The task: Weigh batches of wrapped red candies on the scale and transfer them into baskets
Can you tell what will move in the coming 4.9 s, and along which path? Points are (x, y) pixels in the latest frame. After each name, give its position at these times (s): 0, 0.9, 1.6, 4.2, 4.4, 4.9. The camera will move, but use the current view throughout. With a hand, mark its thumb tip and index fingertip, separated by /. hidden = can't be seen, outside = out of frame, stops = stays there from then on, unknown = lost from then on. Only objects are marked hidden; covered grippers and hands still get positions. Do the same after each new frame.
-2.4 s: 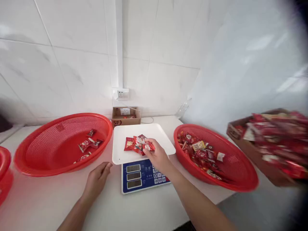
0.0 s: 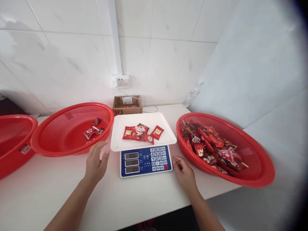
small red candy: hidden hidden hidden (224, 139) (181, 138) (146, 135)
left hand: (107, 150)/(107, 142) (143, 141)/(144, 129) (127, 127)/(130, 122) (158, 191)/(162, 186) (157, 193)/(163, 189) (158, 196)/(164, 195)
right hand: (174, 162)/(173, 159) (174, 164)/(172, 159) (175, 165)/(172, 159) (228, 140)/(222, 135) (185, 144)/(180, 136) (177, 158)/(175, 155)

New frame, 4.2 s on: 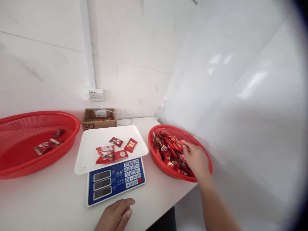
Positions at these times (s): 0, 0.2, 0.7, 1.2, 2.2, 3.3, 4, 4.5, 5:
small red candy: (182, 146) (152, 149) (120, 150) stops
left hand: (130, 211)/(135, 204) (130, 213)/(137, 207) (130, 217)/(137, 214) (134, 221)/(138, 219) unknown
right hand: (184, 146)/(180, 142) (154, 154)/(150, 148) (149, 169)/(147, 166) (149, 178)/(148, 177) (150, 181)/(149, 177) stops

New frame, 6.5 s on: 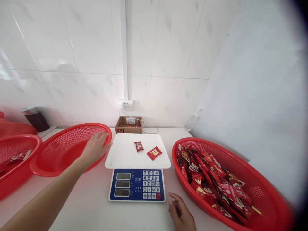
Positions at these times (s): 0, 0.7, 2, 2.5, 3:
left hand: (112, 142)/(110, 134) (158, 155)/(161, 153) unknown
right hand: (170, 202)/(168, 195) (171, 201)/(169, 195) (203, 170)/(203, 160) (221, 166)/(215, 167) (182, 137)/(179, 137)

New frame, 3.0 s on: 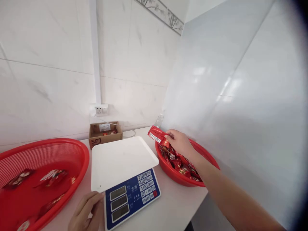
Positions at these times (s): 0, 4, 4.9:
long red candy packet: (157, 135) (137, 157) (137, 157)
red and white candy with black lettering: hidden (174, 155) (168, 151)
right hand: (167, 135)/(164, 136) (173, 158)/(171, 151) (167, 146)/(165, 145)

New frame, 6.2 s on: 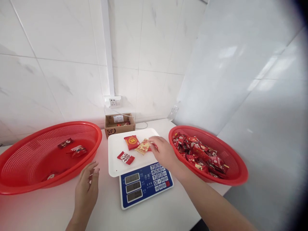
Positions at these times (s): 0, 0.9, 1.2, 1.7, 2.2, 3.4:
right hand: (151, 144)/(146, 142) (153, 157)/(146, 156) (147, 159)/(145, 157) (141, 158)/(138, 158) (166, 155)/(163, 151) (155, 149)/(155, 143)

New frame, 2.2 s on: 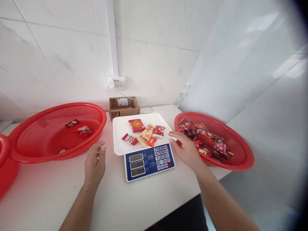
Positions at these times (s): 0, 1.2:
right hand: (171, 139)/(167, 135) (159, 132)/(160, 126)

